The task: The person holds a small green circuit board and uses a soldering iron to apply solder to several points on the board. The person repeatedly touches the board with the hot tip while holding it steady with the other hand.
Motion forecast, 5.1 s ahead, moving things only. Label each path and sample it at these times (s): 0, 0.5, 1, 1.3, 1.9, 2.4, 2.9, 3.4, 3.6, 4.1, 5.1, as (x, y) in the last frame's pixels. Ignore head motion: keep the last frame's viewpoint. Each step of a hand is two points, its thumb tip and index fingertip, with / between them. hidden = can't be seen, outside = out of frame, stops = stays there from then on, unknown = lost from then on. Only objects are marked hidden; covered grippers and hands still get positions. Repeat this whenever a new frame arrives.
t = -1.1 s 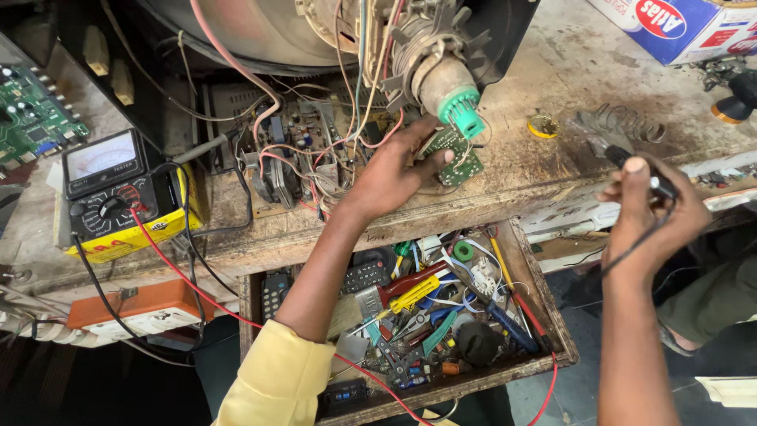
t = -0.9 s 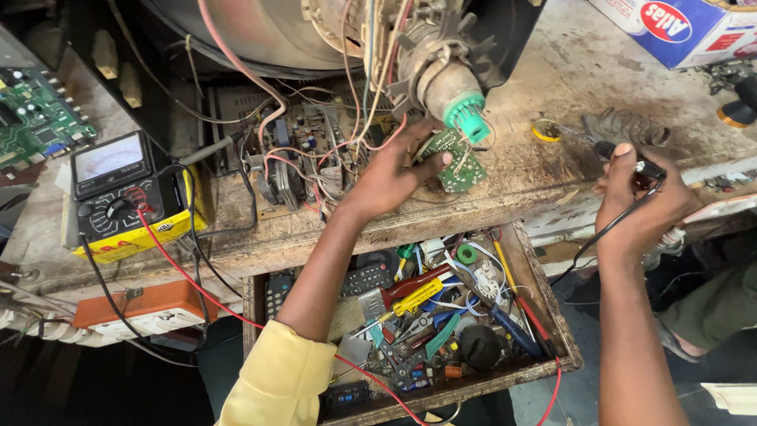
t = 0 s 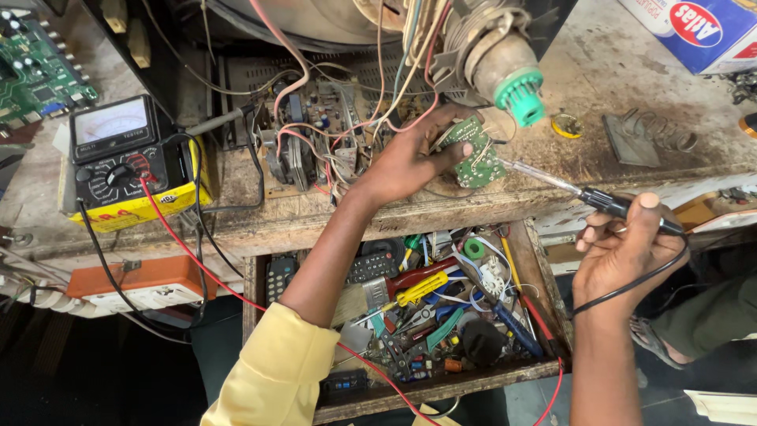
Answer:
small green circuit board: (472, 153) (469, 153) (469, 153) (471, 151) (474, 152) (469, 150) (471, 148) (471, 150) (471, 150) (472, 149) (469, 133)
black-handled soldering iron: (590, 196) (583, 197) (572, 214) (563, 220) (574, 210) (564, 210) (557, 211) (558, 212) (559, 212) (555, 213) (592, 219)
left hand: (471, 153)/(474, 112) (468, 152)/(470, 111) (468, 154)/(469, 110) (471, 154)/(468, 112) (469, 155)/(474, 115) (470, 153)/(466, 111) (471, 152)/(456, 105) (471, 154)/(462, 108) (471, 153)/(462, 108) (471, 152)/(459, 106) (467, 138)/(457, 105)
right hand: (652, 198)/(618, 223) (644, 200)/(617, 216) (623, 232)/(596, 228) (604, 248)/(590, 229) (627, 229)/(597, 224) (605, 230)/(589, 221) (585, 239)/(578, 223) (589, 240)/(582, 222) (591, 240)/(582, 221) (584, 242)/(578, 225) (639, 238)/(618, 235)

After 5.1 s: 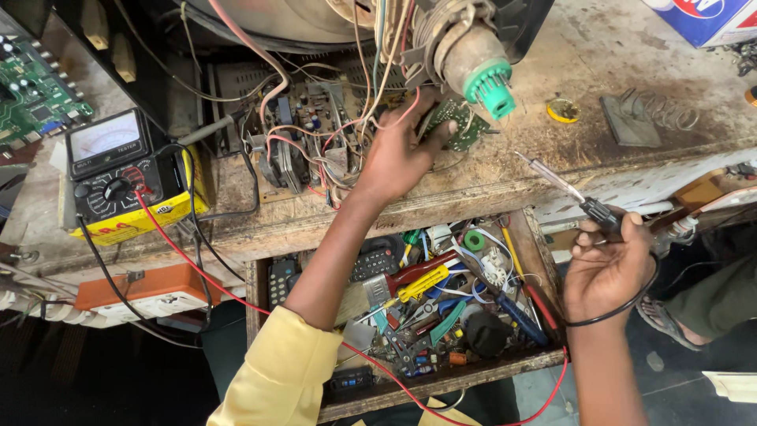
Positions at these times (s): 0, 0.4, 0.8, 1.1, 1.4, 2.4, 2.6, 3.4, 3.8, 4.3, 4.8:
small green circuit board: (457, 124) (459, 139) (459, 138) (456, 140) (456, 140) (458, 135) (459, 131) (458, 142) stops
black-handled soldering iron: (588, 205) (574, 207) (553, 203) (543, 201) (541, 200) (582, 207) (593, 203) (626, 131) (583, 163) (586, 156) (587, 178)
left hand: (454, 130)/(443, 96) (456, 137)/(442, 98) (456, 138)/(442, 98) (456, 139)/(445, 98) (457, 140)/(448, 101) (456, 137)/(456, 97) (455, 136)/(454, 96) (454, 132)/(452, 99) (453, 136)/(454, 102) (456, 137)/(459, 100) (458, 138)/(461, 100)
right hand: (636, 221)/(615, 220) (621, 218)/(609, 219) (590, 228)/(580, 213) (575, 224)/(566, 210) (573, 222)/(565, 208) (623, 215)/(607, 218) (637, 215)/(619, 219) (662, 135)/(652, 138) (649, 156)/(634, 191) (648, 147)/(632, 178) (652, 179)/(625, 193)

